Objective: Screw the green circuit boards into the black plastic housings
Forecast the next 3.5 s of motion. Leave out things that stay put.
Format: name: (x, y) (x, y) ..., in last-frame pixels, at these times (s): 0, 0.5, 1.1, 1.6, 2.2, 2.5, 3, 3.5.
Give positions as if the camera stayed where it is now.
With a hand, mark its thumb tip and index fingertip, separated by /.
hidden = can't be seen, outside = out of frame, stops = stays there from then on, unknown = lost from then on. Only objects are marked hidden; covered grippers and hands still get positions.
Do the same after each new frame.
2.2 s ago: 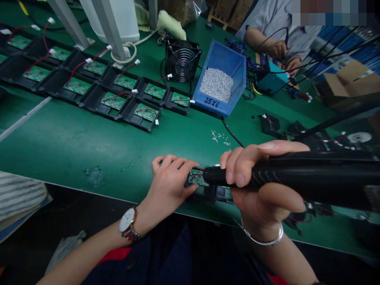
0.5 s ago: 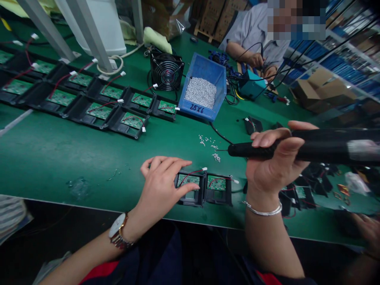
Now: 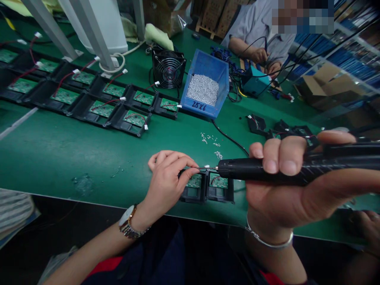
black electric screwdriver: (303, 168) (307, 172) (285, 184) (276, 186) (271, 202) (267, 201) (268, 197) (264, 206)
left hand: (196, 166)/(196, 170) (197, 169)/(200, 172) (194, 206)/(193, 169) (194, 204)/(194, 172) stops

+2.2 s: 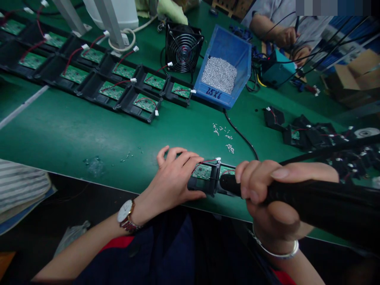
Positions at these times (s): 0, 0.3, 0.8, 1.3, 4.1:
black electric screwdriver: (306, 202) (302, 200) (302, 196) (297, 206) (253, 109)
black housing with green circuit board: (203, 177) (203, 177) (203, 178) (204, 178) (221, 162)
black housing with green circuit board: (229, 180) (229, 180) (229, 180) (229, 180) (340, 156)
right hand: (278, 222)/(285, 181) (289, 218)/(292, 179) (318, 224)/(312, 178) (265, 222)/(278, 188) (312, 155)/(334, 148)

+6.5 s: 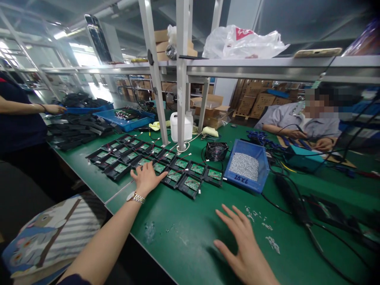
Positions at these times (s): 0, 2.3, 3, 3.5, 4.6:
black electric screwdriver: (291, 198) hidden outside outside outside
left hand: (165, 170)/(152, 163) (217, 249)/(213, 213) outside/(272, 280) (271, 281)/(274, 279) (297, 276)/(297, 280)

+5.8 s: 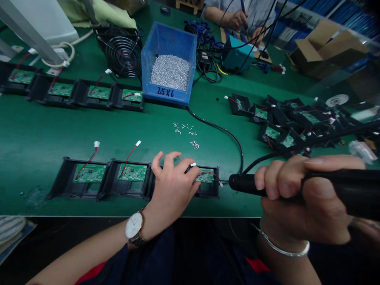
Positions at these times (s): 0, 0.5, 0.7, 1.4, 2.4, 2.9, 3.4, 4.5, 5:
black electric screwdriver: (309, 188) (303, 189) (295, 202) (280, 202) (279, 201) (283, 202) (287, 202) hidden hidden
left hand: (197, 179)/(198, 176) (197, 179)/(199, 175) (197, 179)/(199, 176) (197, 178)/(198, 177) (198, 178)/(198, 176) (196, 182)/(198, 176) (197, 182)/(197, 176) (204, 178)/(205, 180) (206, 180)/(205, 181)
right hand: (313, 184)/(321, 170) (287, 185)/(306, 173) (268, 200)/(283, 189) (282, 203)/(296, 186) (286, 206)/(299, 188) unknown

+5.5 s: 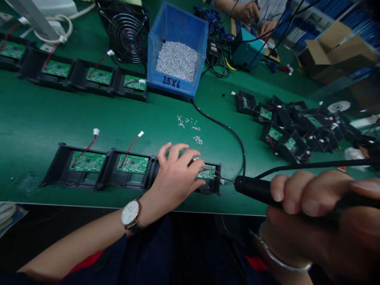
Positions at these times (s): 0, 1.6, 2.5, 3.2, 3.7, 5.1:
black electric screwdriver: (309, 201) (311, 150) (319, 146) (331, 166) (302, 175) (298, 115)
left hand: (201, 181)/(203, 168) (197, 176)/(203, 166) (193, 154)/(191, 147) (194, 159)/(197, 160) (193, 175)/(201, 163) (198, 174)/(197, 152)
right hand: (352, 218)/(366, 198) (372, 150)/outside unknown

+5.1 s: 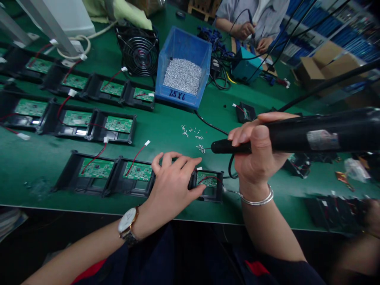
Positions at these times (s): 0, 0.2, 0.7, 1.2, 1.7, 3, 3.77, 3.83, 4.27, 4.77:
black electric screwdriver: (294, 136) (305, 156) (320, 174) (332, 193) (322, 187) (280, 136) (281, 164) (282, 165) (275, 170) (266, 177)
left hand: (202, 182)/(201, 161) (203, 169)/(201, 155) (199, 163)/(200, 166) (206, 191)/(208, 171) (201, 182)/(207, 181) (202, 185)/(201, 169) (180, 161)/(182, 164) (178, 161)/(179, 165) (174, 162)/(171, 167) (175, 171)/(169, 172)
right hand: (258, 128)/(267, 119) (357, 140)/(340, 124) unknown

